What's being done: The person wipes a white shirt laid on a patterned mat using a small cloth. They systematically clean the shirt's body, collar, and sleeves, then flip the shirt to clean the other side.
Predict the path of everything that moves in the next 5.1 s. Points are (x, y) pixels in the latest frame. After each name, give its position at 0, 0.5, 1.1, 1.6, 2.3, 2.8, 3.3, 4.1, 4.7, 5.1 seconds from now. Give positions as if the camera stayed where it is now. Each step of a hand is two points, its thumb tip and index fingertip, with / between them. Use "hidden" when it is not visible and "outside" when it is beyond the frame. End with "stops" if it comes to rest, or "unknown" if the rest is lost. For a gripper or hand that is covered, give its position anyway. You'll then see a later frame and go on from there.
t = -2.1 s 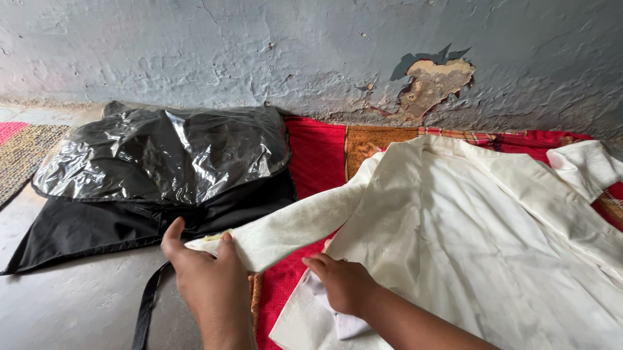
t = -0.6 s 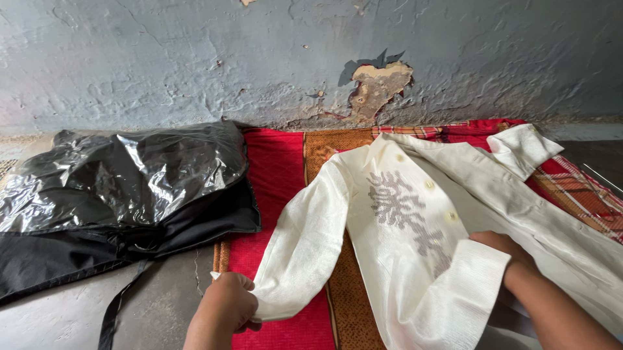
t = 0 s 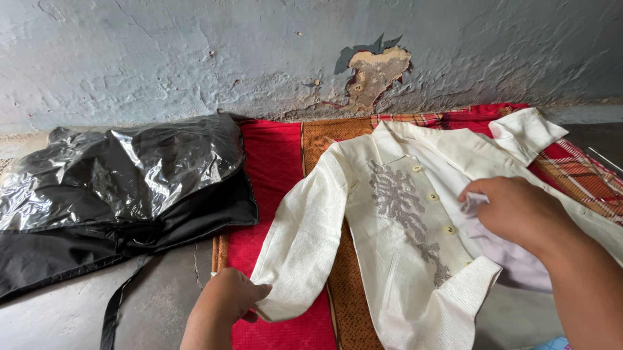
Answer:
white embroidered shirt: (428, 224) (422, 221) (396, 222) stops
small pale lavender cloth: (501, 243) (445, 246) (318, 266) (287, 283) (330, 254) (272, 310) (311, 276) (283, 298) (328, 257) (242, 291)
left hand: (265, 290)/(250, 304) (268, 294)/(254, 316) (282, 285)/(272, 292) outside/(276, 328) outside/(291, 333) outside/(289, 337) outside/(278, 326) outside/(265, 325) outside/(251, 321) outside/(254, 321)
right hand: (478, 217)/(468, 206) (425, 209)/(408, 199) (330, 227)/(310, 219) (294, 307)/(283, 267) (331, 259)/(322, 249) (286, 317)/(266, 309) (310, 270)/(298, 265) (291, 298)/(272, 272) (338, 269)/(323, 253) (256, 304)/(248, 289)

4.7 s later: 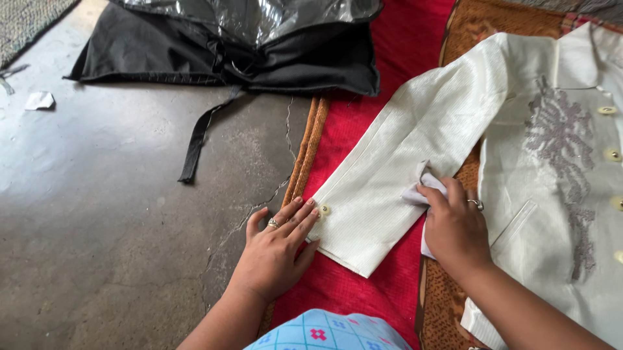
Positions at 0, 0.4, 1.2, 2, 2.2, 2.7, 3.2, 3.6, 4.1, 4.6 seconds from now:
small pale lavender cloth: (424, 192) (316, 178) (328, 192) (314, 202) (329, 228) (324, 208) (370, 249) (322, 212) (365, 247) (336, 244)
left hand: (313, 243)/(314, 210) (314, 248)/(318, 212) (312, 252)/(317, 217) (305, 236)/(299, 220) (301, 235)/(298, 226) (299, 232)/(296, 223) stops
right hand: (430, 210)/(421, 185) (325, 198)/(323, 180) (329, 223)/(314, 193) (315, 230)/(307, 212) (333, 250)/(330, 236) (324, 222)/(314, 202) (375, 258)/(352, 243) (321, 224)/(308, 199) (364, 261)/(349, 233) (342, 264)/(326, 240)

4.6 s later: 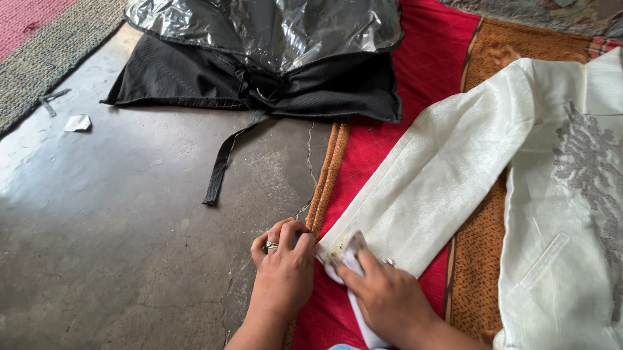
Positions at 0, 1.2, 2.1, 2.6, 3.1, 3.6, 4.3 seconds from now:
small pale lavender cloth: (350, 264) (452, 186) (429, 188) (430, 188) (468, 161) (385, 161) (375, 162)
left hand: (312, 251)/(311, 243) (334, 276)/(348, 255) (352, 257)/(341, 250) (413, 256)/(375, 181) (406, 264)/(370, 179) (405, 218)/(371, 168) (391, 213)/(365, 180)
right hand: (357, 285)/(340, 261) (459, 215)/(436, 186) (433, 223)/(424, 195) (438, 209)/(427, 179) (476, 180)/(454, 161) (389, 179)/(378, 159) (374, 182)/(366, 163)

